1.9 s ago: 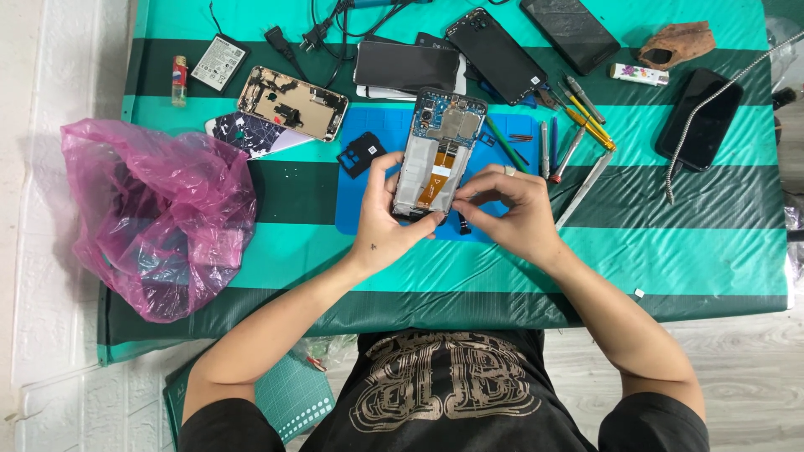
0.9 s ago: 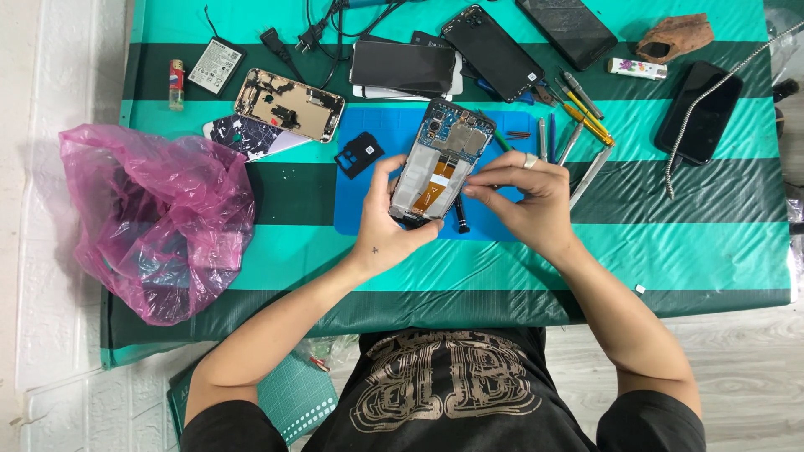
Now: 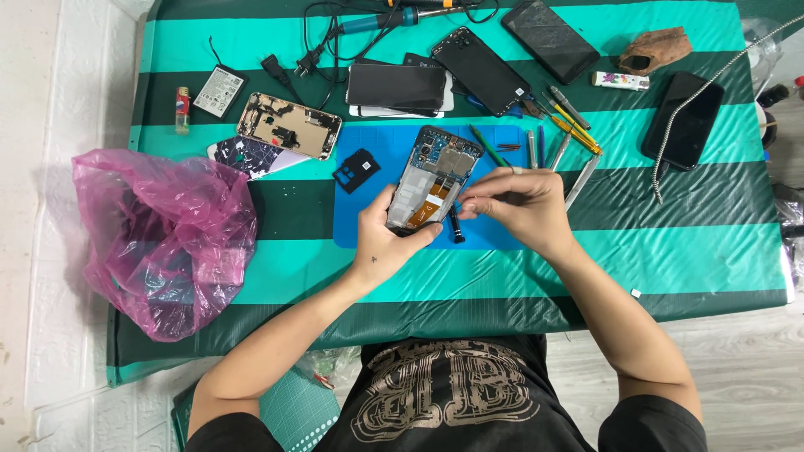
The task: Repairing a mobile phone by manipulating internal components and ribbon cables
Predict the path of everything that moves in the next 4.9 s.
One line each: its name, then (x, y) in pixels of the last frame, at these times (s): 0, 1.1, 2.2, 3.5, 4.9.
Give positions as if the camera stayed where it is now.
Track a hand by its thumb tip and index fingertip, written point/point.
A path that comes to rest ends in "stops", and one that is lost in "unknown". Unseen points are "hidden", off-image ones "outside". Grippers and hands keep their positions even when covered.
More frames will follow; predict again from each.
opened phone chassis with blue circuit board and orange ribbon cable: (432, 183) (417, 213) (411, 239) (413, 245) (411, 248)
left hand: (443, 229)/(427, 201) (440, 236)/(409, 179) (418, 212)/(409, 190) (422, 224)/(413, 198) (421, 229)/(405, 194)
right hand: (457, 208)/(461, 199) (442, 206)/(449, 194) (436, 224)/(435, 213) (444, 236)/(448, 200) (439, 239)/(442, 203)

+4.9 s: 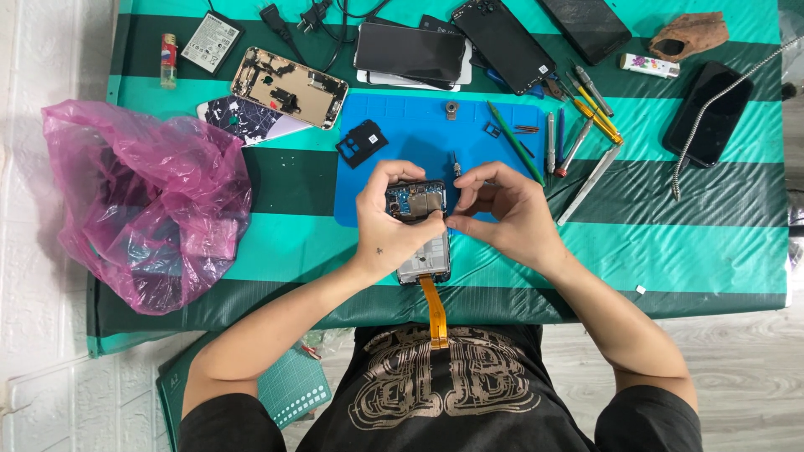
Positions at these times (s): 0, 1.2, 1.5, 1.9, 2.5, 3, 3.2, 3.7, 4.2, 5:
opened phone chassis with blue circuit board and orange ribbon cable: (421, 231) (439, 202) (450, 191) (449, 195) (445, 196) stops
left hand: (432, 211)/(418, 173) (421, 174)/(396, 130) (425, 171)/(439, 157) (426, 177)/(450, 164) (426, 177)/(434, 182) (421, 179)/(428, 189) (417, 180)/(423, 185) (411, 182)/(420, 180) (413, 176)/(426, 175) (443, 188)/(442, 186)
right hand: (449, 223)/(457, 185) (469, 195)/(464, 160) (481, 173)/(476, 156) (471, 181)/(466, 159) (470, 183)/(472, 149) (467, 184)/(467, 164) (469, 182)/(471, 161) (471, 179)/(472, 158) (471, 179)/(471, 158) (467, 189)/(466, 177)

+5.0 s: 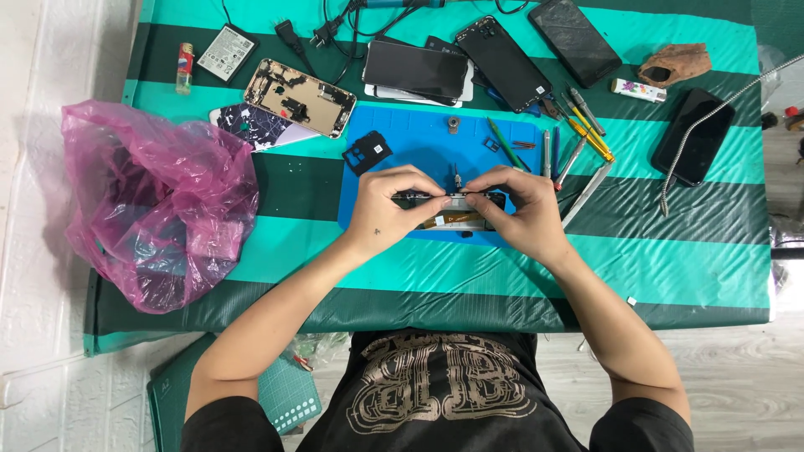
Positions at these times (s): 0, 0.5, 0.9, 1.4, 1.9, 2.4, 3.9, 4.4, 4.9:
left hand: (446, 197)/(446, 195) (429, 198)/(436, 188) (421, 195)/(432, 186) (419, 197)/(434, 185) (419, 197)/(434, 184) (421, 199)/(437, 187) (422, 190)/(434, 173) (424, 191)/(431, 173) (424, 188)/(426, 176)
right hand: (468, 199)/(468, 188) (469, 197)/(469, 184) (469, 196)/(472, 182) (472, 197)/(473, 181) (474, 196)/(473, 181) (474, 193)/(473, 178) (477, 183)/(484, 168) stops

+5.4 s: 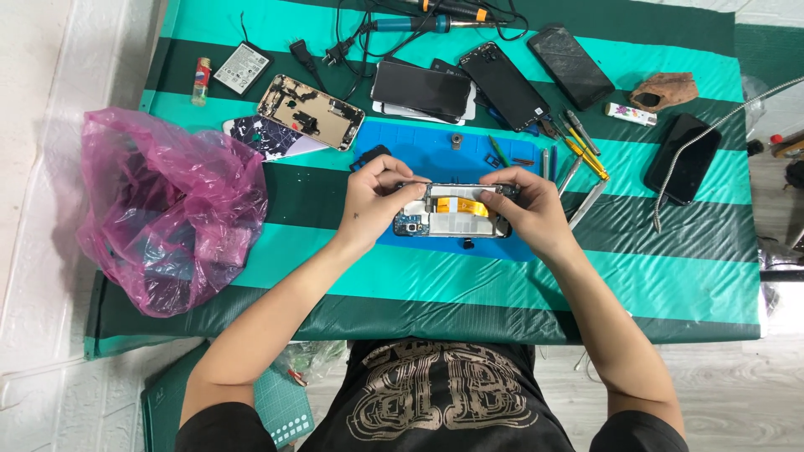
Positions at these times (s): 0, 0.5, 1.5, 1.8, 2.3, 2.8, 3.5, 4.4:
left hand: (427, 190)/(419, 179) (402, 162)/(417, 162) (445, 202)/(429, 183) (438, 194)/(434, 188) (428, 189)/(431, 174) (423, 186)/(420, 171) (422, 185)/(416, 166) (425, 190)/(416, 163)
right hand: (481, 198)/(481, 181) (492, 190)/(487, 184) (468, 209)/(468, 208) (471, 207)/(471, 205) (474, 202)/(474, 200) (476, 198)/(476, 194) (484, 193)/(472, 182) (478, 189)/(474, 178)

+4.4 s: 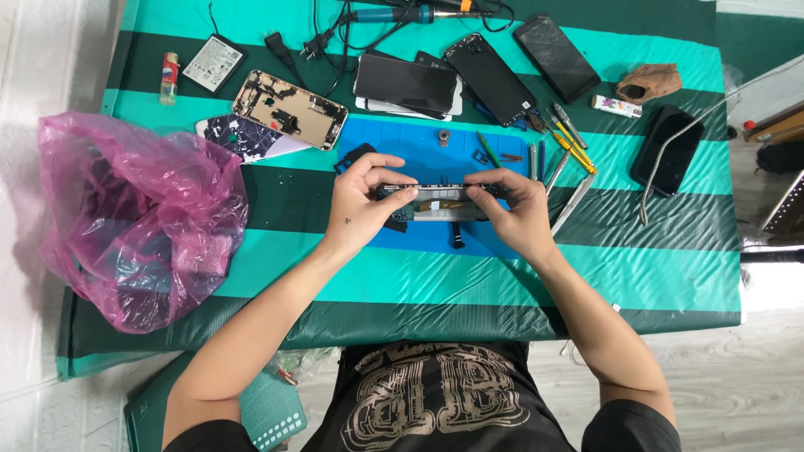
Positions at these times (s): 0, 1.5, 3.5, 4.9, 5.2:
opened phone chassis with blue circuit board and orange ribbon cable: (440, 202) (444, 198) (482, 219) (468, 226) (457, 210)
left hand: (415, 192)/(404, 164) (392, 167)/(406, 178) (680, 413)/(662, 373) unknown
right hand: (468, 189)/(465, 178) (478, 194)/(460, 178) (490, 187)/(483, 192) (470, 196)/(467, 204) (479, 194)/(473, 198)

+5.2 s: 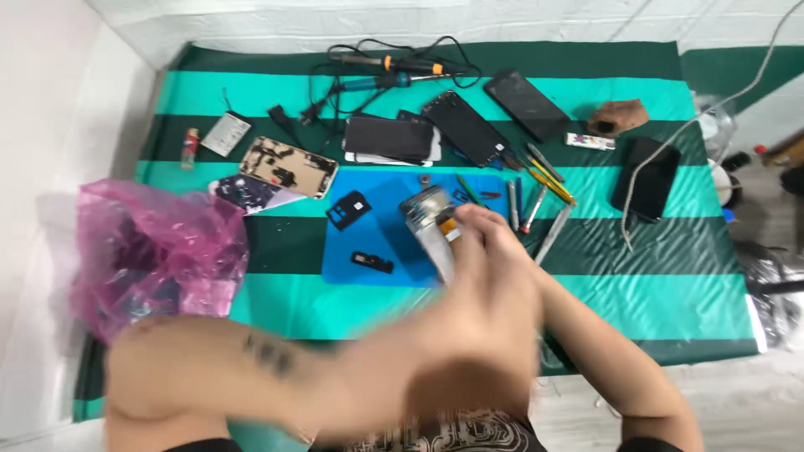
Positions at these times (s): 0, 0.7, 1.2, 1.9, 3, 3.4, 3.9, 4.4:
opened phone chassis with blue circuit board and orange ribbon cable: (438, 230) (438, 221) (431, 212) (420, 203) (421, 207) (422, 207) (427, 199) (428, 198)
left hand: (495, 254)/(492, 214) (411, 254)/(414, 226) (403, 245)/(407, 225) (394, 237)/(400, 215) (389, 235)/(403, 215) (382, 244)/(402, 214) (410, 252)/(403, 208) (403, 247)/(401, 207)
right hand: (457, 213)/(453, 218) (460, 208)/(460, 216) (462, 209)/(451, 206) (451, 221)/(443, 209) (446, 222)/(437, 215) (447, 221)/(437, 214) (450, 215)/(441, 210) (449, 220)/(443, 197)

